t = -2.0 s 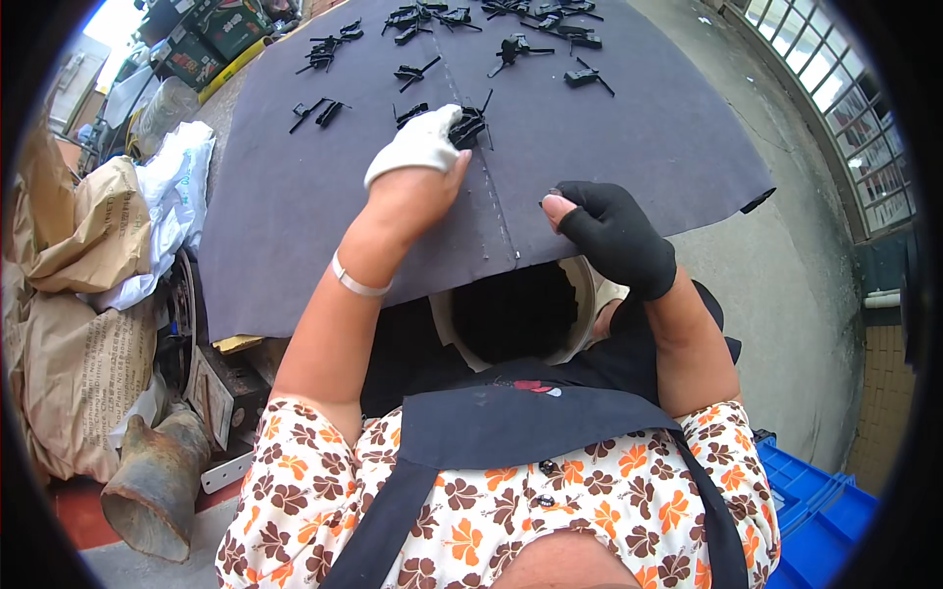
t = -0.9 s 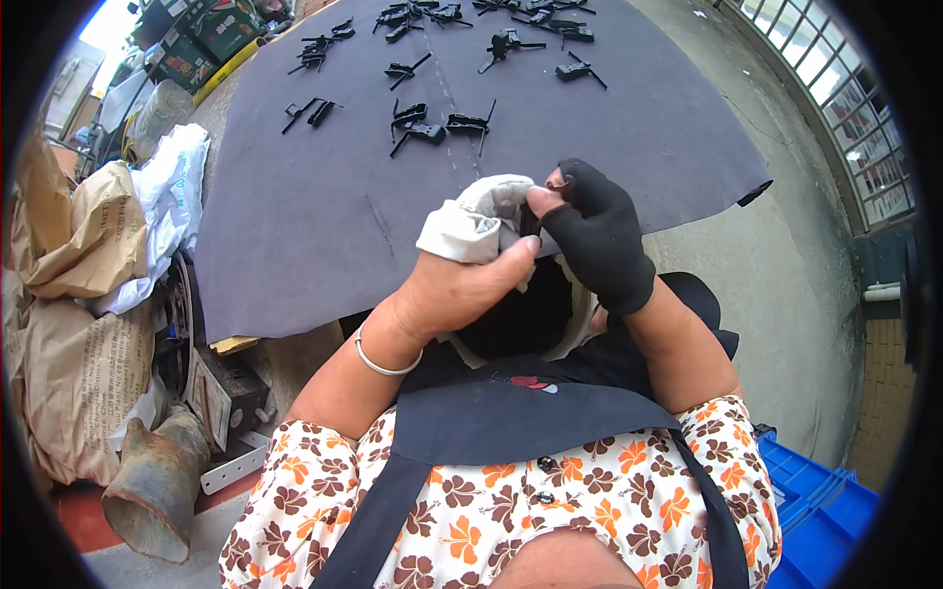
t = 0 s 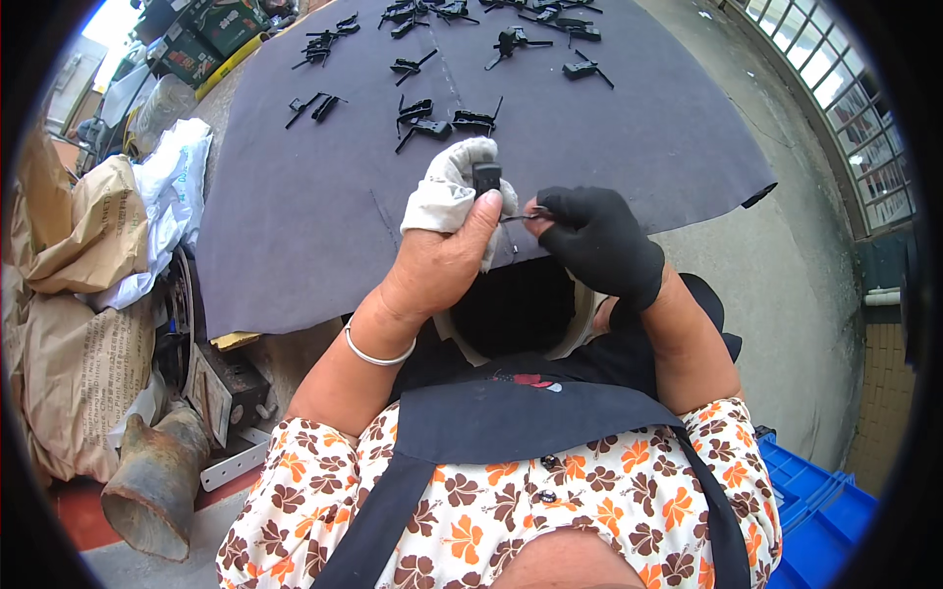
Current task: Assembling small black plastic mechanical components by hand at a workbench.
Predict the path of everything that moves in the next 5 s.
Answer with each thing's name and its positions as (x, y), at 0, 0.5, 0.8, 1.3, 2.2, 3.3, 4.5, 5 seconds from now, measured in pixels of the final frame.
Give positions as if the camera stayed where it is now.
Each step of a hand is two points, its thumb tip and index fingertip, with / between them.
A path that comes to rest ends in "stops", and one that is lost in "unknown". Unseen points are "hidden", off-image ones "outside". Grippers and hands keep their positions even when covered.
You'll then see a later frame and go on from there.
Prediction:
small metal wrench: (530, 215) (529, 201) (533, 202) (539, 203) (553, 189) (528, 195) hidden (560, 172)
black plastic component: (486, 180) (504, 199) (513, 226) hidden hidden hidden hidden hidden
black plastic component: (415, 110) (415, 110) (415, 110) (428, 109) (518, 191) (513, 204) (504, 212) hidden
black plastic component: (432, 128) (432, 128) (432, 128) (441, 136) (511, 159) (511, 159) (511, 159) (523, 160)
left hand: (498, 195)/(494, 160) (515, 220)/(523, 206) (519, 245)/(520, 215) (418, 141)/(428, 127) (475, 192)/(494, 199) (516, 215)/(512, 187) (515, 236)/(516, 213) (510, 164)/(523, 153)
right hand: (533, 219)/(528, 210) (527, 217)/(522, 218) (527, 225)/(525, 241) (536, 216)/(546, 230) (540, 207)/(532, 179) (526, 208)/(515, 205) (523, 220)/(519, 224) (553, 188)/(571, 200)

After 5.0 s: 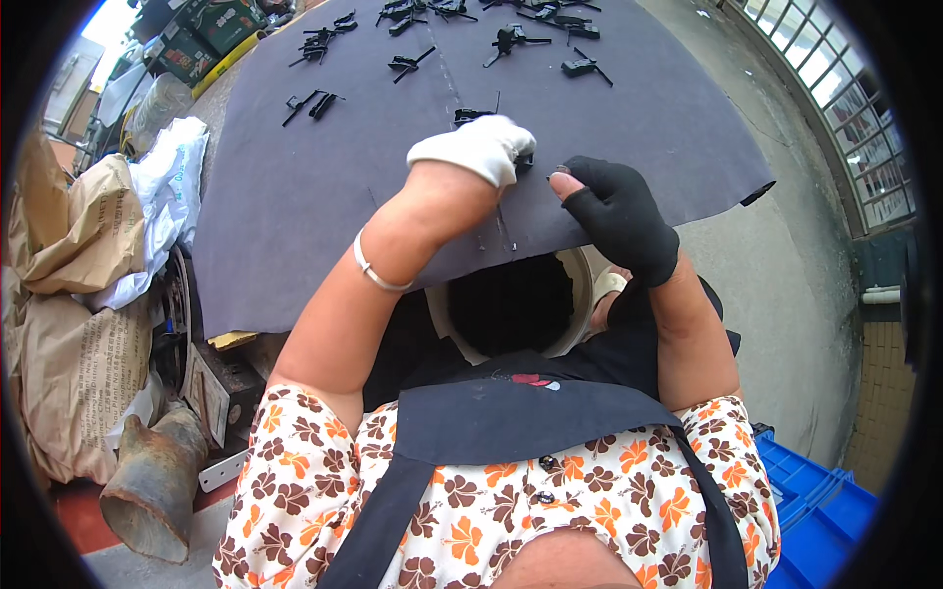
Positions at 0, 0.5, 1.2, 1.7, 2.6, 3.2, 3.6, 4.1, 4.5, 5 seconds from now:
small metal wrench: (560, 169) (547, 177) (542, 192) (538, 204) (502, 223) (551, 171) (564, 151) (595, 188) (539, 267) (532, 193)
black plastic component: (523, 158) (530, 214) (512, 200) (489, 174) (488, 229) hidden hidden hidden hidden hidden
black plastic component: (473, 116) (473, 116) (473, 116) (473, 116) (473, 116) (477, 121) (508, 164) (546, 176) (541, 210) (518, 199)
left hand: (509, 161)/(523, 151) (528, 212)/(532, 193) (512, 210)/(516, 182) (492, 192)/(503, 159) (496, 245)/(507, 231) (463, 138)/(470, 119) (500, 178)/(508, 155) (518, 221)/(509, 166) (532, 221)/(534, 196) (515, 218)/(515, 189)
right hand: (552, 186)/(571, 198) (531, 192)/(541, 189) (522, 205)/(512, 204) (533, 211)/(535, 197) (501, 234)/(490, 240) (549, 180)/(559, 211) (554, 162)/(551, 159) (561, 187)/(572, 183) (521, 244)/(533, 239) (530, 206)/(526, 210)

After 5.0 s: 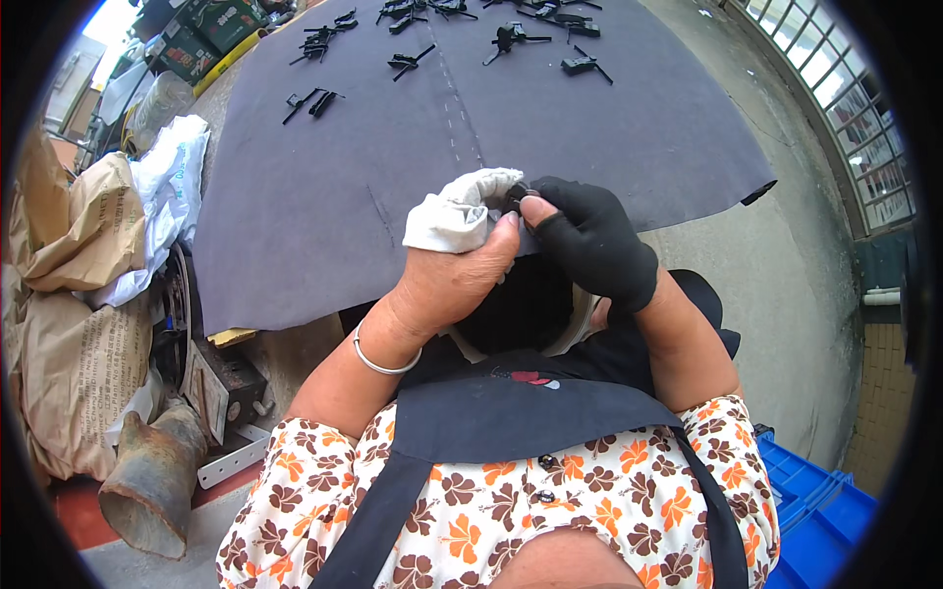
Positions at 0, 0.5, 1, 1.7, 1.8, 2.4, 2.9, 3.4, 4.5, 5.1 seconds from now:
small metal wrench: (529, 191) (531, 208) (546, 206) (525, 201) (528, 199) (515, 270) (646, 34) hidden (533, 181) (527, 179)
black plastic component: (514, 197) (482, 180) (506, 205) (497, 200) (506, 201) hidden hidden hidden hidden hidden
black plastic component: (323, 103) (323, 103) (323, 103) (323, 103) (323, 103) (323, 103) (326, 113) hidden hidden (456, 169)
black plastic component: (404, 62) (404, 62) (404, 62) (404, 62) (404, 62) (404, 62) (404, 62) (488, 85) (458, 135) (458, 135)
black plastic component: (581, 65) (581, 65) (581, 65) (581, 65) (581, 65) (581, 65) (581, 65) (550, 119) (508, 192) (505, 187)
black plastic component: (510, 34) (510, 34) (510, 34) (510, 34) (510, 34) (510, 34) (510, 34) (508, 84) (508, 152) (508, 152)
black plastic component: hidden hidden hidden hidden hidden (581, 29) (581, 29) (508, 37) (502, 52) (502, 52)
left hand: (512, 217)/(512, 187) (498, 201)/(486, 163) (537, 230)/(531, 176) (512, 219)/(520, 199) (514, 220)/(522, 198) (437, 261)/(447, 218) (317, 100)/(291, 100) (510, 102)/(498, 68) (507, 192)/(498, 176) (510, 205)/(512, 184)
right hand: (527, 204)/(523, 208) (534, 204)/(524, 195) (524, 230)/(521, 212) (524, 211)/(517, 214) (523, 210)/(515, 213) (519, 269)/(525, 256) (638, 35)/(640, 40) (509, 57)/(503, 66) (523, 205)/(525, 196) (525, 195)/(518, 193)

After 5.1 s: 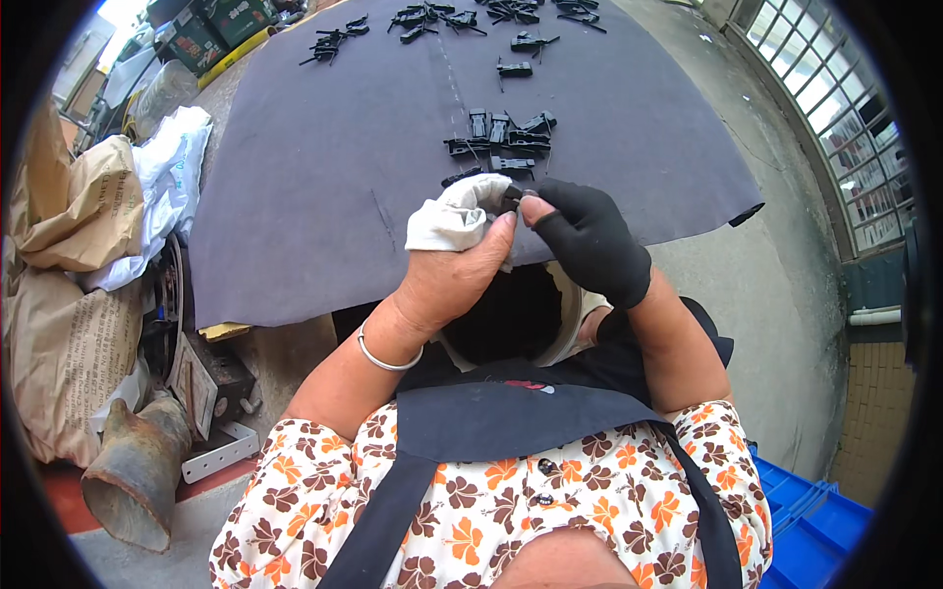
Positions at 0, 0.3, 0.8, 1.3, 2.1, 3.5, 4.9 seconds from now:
small metal wrench: (528, 193) (529, 201) (532, 216) (515, 209) (528, 180) hidden hidden
black plastic component: (511, 197) (503, 199) (476, 193) (497, 212) hidden hidden hidden
black plastic component: (513, 165) (513, 165) (513, 165) (513, 165) (509, 179) (495, 204) (471, 263)
left hand: (511, 217)/(513, 197) (506, 212)/(506, 186) (488, 208)/(491, 177) (500, 231)/(510, 214) (484, 234)/(489, 212) (496, 223)/(490, 195) (476, 275)/(478, 244)
right hand: (525, 208)/(518, 206) (513, 205)/(501, 197) (525, 226)/(520, 204) (511, 220)/(505, 223) (520, 185)/(524, 165) (500, 212)/(491, 212) (490, 231)/(498, 232)

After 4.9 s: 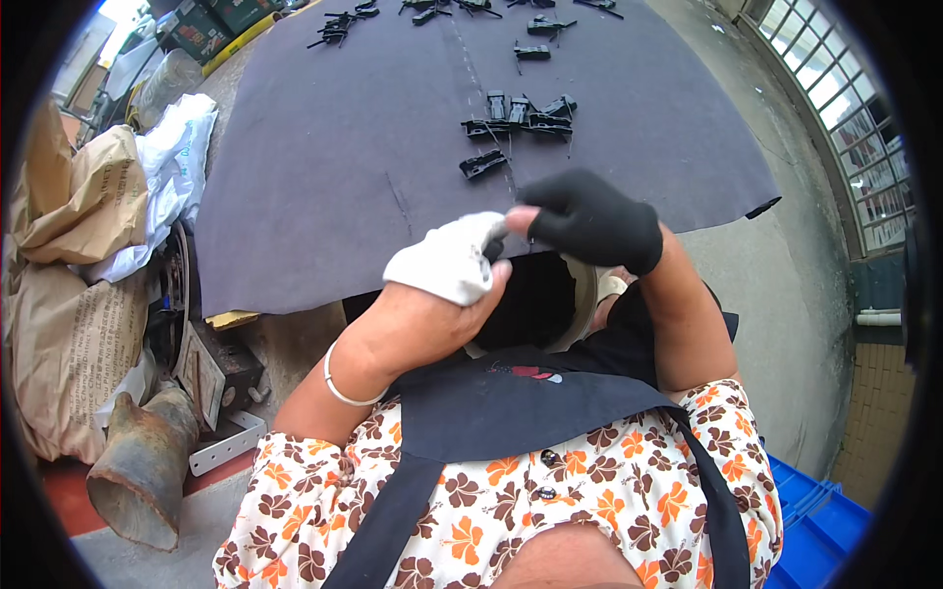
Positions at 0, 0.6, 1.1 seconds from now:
small metal wrench: hidden (542, 209) (518, 267)
black plastic component: (482, 163) (512, 254) (508, 180)
left hand: (497, 260)/(499, 228) (489, 259)/(518, 232) (516, 183)/(503, 174)
right hand: (511, 215)/(518, 216) (541, 216)/(548, 209) (507, 246)/(500, 234)

